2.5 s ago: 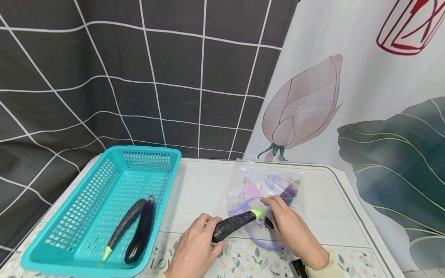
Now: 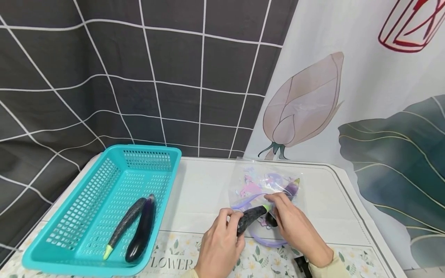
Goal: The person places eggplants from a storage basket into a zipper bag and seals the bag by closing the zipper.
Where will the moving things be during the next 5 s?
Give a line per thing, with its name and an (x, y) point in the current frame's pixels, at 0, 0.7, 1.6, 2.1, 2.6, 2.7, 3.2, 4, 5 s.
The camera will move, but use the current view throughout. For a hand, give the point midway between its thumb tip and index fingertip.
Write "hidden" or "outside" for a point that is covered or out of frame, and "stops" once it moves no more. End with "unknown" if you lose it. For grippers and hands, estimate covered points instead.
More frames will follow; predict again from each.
dark eggplant with green stem: (252, 215) (255, 215) (259, 214) (259, 212) (262, 211) (262, 210) (263, 208) stops
left hand: (245, 227) (249, 225) (256, 228) (256, 224) (257, 225) (257, 225) (257, 229) (262, 228) (235, 216)

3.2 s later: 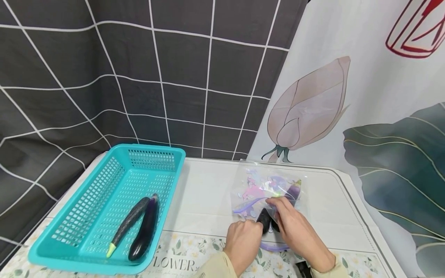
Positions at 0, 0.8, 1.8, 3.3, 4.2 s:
left hand: (260, 232) (265, 230) (238, 218) (168, 193) (136, 199)

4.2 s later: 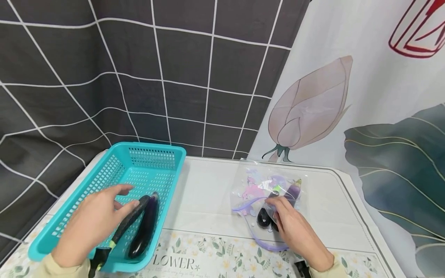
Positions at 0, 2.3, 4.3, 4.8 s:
slender matte eggplant with green stem: (129, 221) (129, 219) hidden (120, 211)
left hand: (136, 197) (124, 230) unknown

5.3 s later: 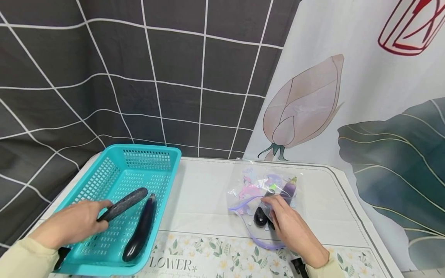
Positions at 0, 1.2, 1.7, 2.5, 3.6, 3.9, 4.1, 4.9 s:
slender matte eggplant with green stem: (115, 211) (137, 209) (155, 214) (184, 220) (220, 224) (224, 225) (229, 225) (238, 223)
left hand: (110, 215) (131, 221) (146, 232) (176, 238) (210, 241) (215, 238) (219, 238) (235, 235)

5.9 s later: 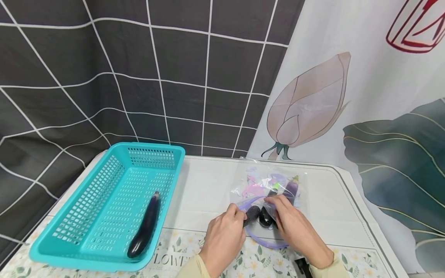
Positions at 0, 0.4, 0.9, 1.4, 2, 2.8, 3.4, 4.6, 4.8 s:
slender matte eggplant with green stem: (248, 218) (253, 216) (256, 214) (258, 211) (260, 205) (263, 199) (264, 195) stops
left hand: (246, 224) (251, 227) (253, 227) (257, 229) (257, 225) (262, 219) (266, 216) (262, 224) (260, 223)

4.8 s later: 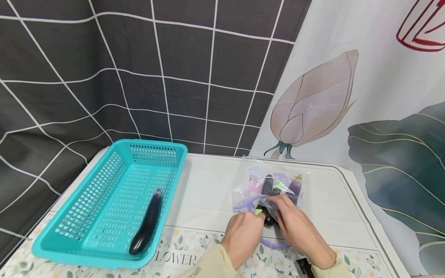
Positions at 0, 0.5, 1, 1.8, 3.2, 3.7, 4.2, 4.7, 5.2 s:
left hand: (263, 222) (257, 219) (241, 210) (197, 208) (154, 208) (149, 206) (146, 197) (153, 198) (154, 202)

